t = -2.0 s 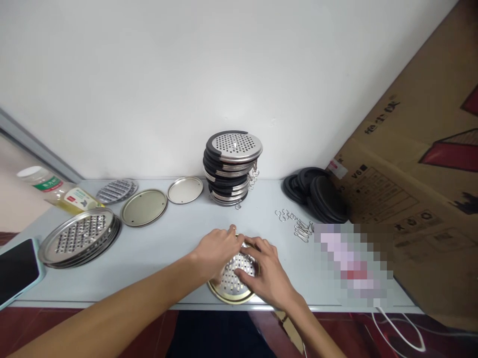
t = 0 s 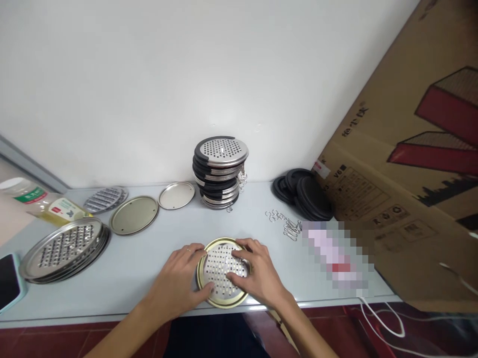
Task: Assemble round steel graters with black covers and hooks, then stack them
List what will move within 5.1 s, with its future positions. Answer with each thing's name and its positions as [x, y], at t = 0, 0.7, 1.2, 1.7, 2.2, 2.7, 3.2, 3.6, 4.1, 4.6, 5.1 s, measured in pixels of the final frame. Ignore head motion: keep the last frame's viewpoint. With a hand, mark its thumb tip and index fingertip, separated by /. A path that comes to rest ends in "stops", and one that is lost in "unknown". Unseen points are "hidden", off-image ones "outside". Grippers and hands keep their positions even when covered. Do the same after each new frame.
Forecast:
left hand: [207, 283]/[209, 255] [218, 289]/[213, 255] [218, 298]/[215, 257] [215, 285]/[214, 258] [224, 264]/[228, 250] [235, 258]/[239, 251] [231, 266]/[234, 257] [231, 269]/[234, 260] [233, 264]/[236, 253] [236, 283]/[235, 240] [236, 282]/[234, 236]
right hand: [231, 276]/[229, 255] [229, 275]/[228, 256] [230, 276]/[229, 255] [229, 277]/[230, 254] [231, 280]/[238, 243] [232, 330]/[238, 248] [229, 330]/[234, 255] [228, 334]/[233, 264] [228, 323]/[234, 262] [230, 310]/[237, 260] [228, 311]/[236, 262]

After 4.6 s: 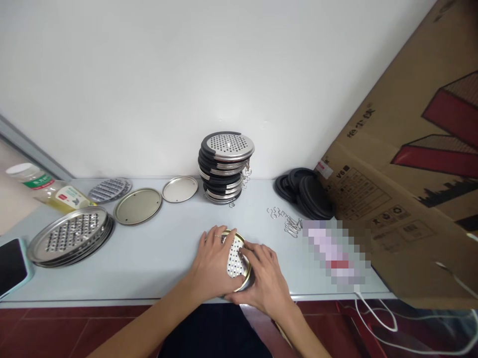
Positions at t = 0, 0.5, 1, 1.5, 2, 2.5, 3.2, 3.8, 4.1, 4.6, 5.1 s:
round perforated steel grater lid: [69, 235] [69, 235] [69, 235] [69, 235] [69, 235] [69, 235] [69, 235] [69, 235] [69, 235] [69, 234] [156, 235]
left hand: [237, 275]/[237, 233] [237, 274]/[236, 230] [237, 274]/[236, 229] [237, 275]/[234, 230] [237, 275]/[234, 228] [239, 275]/[234, 227] [213, 260]/[219, 241] [128, 245]/[125, 232] [95, 246]/[92, 233] [76, 239]/[76, 239] [123, 255]/[119, 249]
right hand: [231, 299]/[238, 253] [229, 301]/[237, 255] [229, 299]/[238, 257] [228, 299]/[238, 258] [228, 297]/[238, 258] [229, 297]/[238, 257] [230, 295]/[241, 259] [232, 289]/[239, 256] [231, 288]/[238, 255] [231, 287]/[239, 255] [233, 284]/[242, 246]

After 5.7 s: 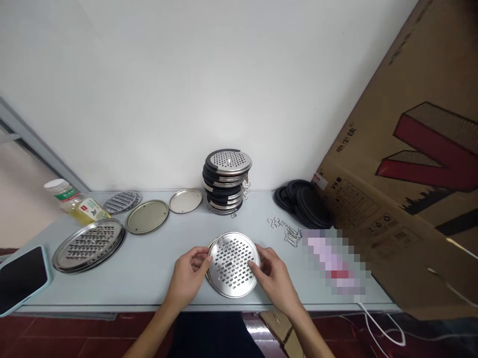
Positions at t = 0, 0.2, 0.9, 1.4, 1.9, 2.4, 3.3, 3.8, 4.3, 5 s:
round perforated steel grater lid: [232, 264] [228, 260] [228, 260] [226, 260] [230, 259] [228, 259] [220, 273] [183, 286] [182, 286] [179, 278]
round black plastic cover: [314, 206] [314, 206] [314, 206] [314, 206] [314, 206] [314, 206] [310, 201] [239, 255] [238, 255] [237, 267]
left hand: [212, 255]/[210, 252] [209, 251]/[207, 247] [208, 249]/[210, 246] [212, 250]/[210, 241] [234, 279]/[227, 235] [233, 289]/[235, 244] [226, 311]/[226, 257] [182, 312]/[177, 273] [161, 307]/[149, 304] [166, 291]/[163, 288]
right hand: [251, 260]/[249, 246] [246, 256]/[247, 242] [240, 254]/[242, 241] [233, 258]/[238, 239] [232, 264]/[234, 237] [250, 249]/[253, 226] [305, 219]/[305, 211] [265, 274]/[250, 269] [254, 274]/[254, 261] [256, 278]/[251, 249]

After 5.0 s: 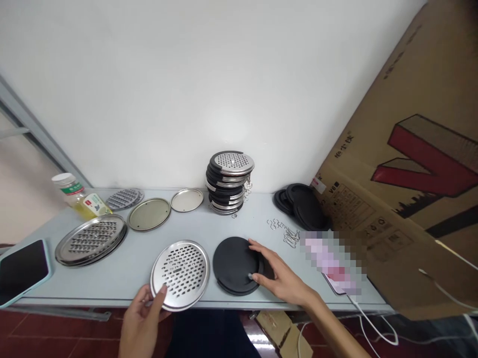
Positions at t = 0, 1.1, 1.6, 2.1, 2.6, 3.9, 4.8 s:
round perforated steel grater lid: [180, 274] [218, 267] [217, 270] [220, 269] [227, 271] [223, 269] hidden
round black plastic cover: [238, 265] [233, 276] [232, 276] [231, 275] [232, 273] [227, 267] [223, 246]
left hand: [168, 285]/[164, 284] [204, 260]/[198, 244] [216, 250]/[210, 245] [225, 250]/[223, 233] [233, 256]/[234, 237] [225, 264]/[225, 249] [210, 270]/[214, 255]
right hand: [256, 276]/[251, 248] [244, 307]/[242, 239] [243, 310]/[242, 238] [241, 317]/[241, 241] [238, 313]/[241, 241] [239, 276]/[237, 266] [272, 243]/[272, 231]

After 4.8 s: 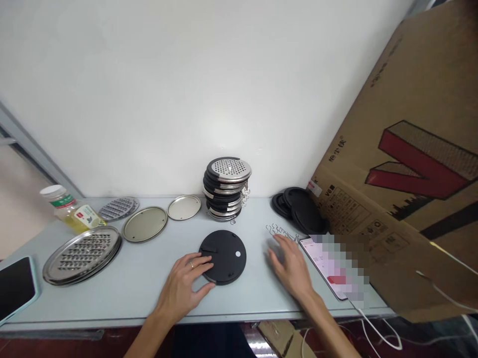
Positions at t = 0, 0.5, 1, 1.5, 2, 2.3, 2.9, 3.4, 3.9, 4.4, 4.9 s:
small metal snap clip: hidden [287, 241] [279, 257] [282, 250] [277, 251] [261, 248] [233, 224] [228, 226] stops
small metal S-hook: hidden hidden hidden [272, 227] [263, 238] [256, 248] [230, 226] [226, 230] stops
left hand: [210, 282]/[214, 265] [209, 283]/[212, 266] [261, 251]/[265, 244] [273, 233]/[271, 225] [259, 242]/[262, 238] [253, 251]/[255, 256] [229, 227]/[232, 231] [228, 230]/[231, 232] [226, 230]/[228, 231] [224, 227]/[225, 232] [225, 227]/[223, 235]
right hand: [272, 251]/[272, 237] [292, 242]/[286, 245] [280, 258]/[276, 257] [286, 252]/[279, 250] [279, 252]/[275, 253] [263, 246]/[257, 244] [231, 220]/[230, 220] [227, 225]/[226, 223] [229, 225]/[228, 223] [225, 226]/[225, 225] [226, 227]/[223, 228]

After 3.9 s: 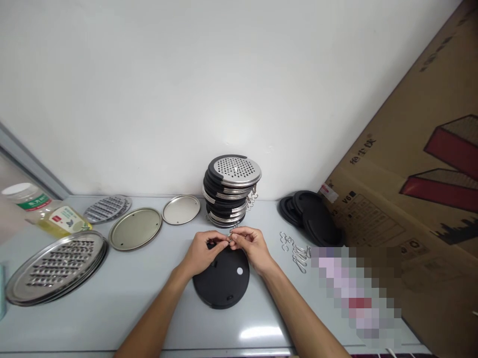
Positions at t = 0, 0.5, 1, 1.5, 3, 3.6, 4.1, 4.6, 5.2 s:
left hand: [228, 241]/[230, 242] [226, 237]/[227, 242] [227, 239]/[225, 247] [227, 239]/[223, 248] [225, 247]/[225, 251] [224, 245]/[225, 247] [226, 242]/[228, 245] [225, 238]/[225, 241] [224, 233]/[225, 242]
right hand: [232, 236]/[230, 232] [228, 237]/[226, 235] [228, 237]/[225, 237] [229, 239]/[226, 245] [233, 242]/[224, 245] [235, 246]/[227, 255] [233, 239]/[226, 232] [233, 239]/[225, 236] [223, 252]/[219, 244]

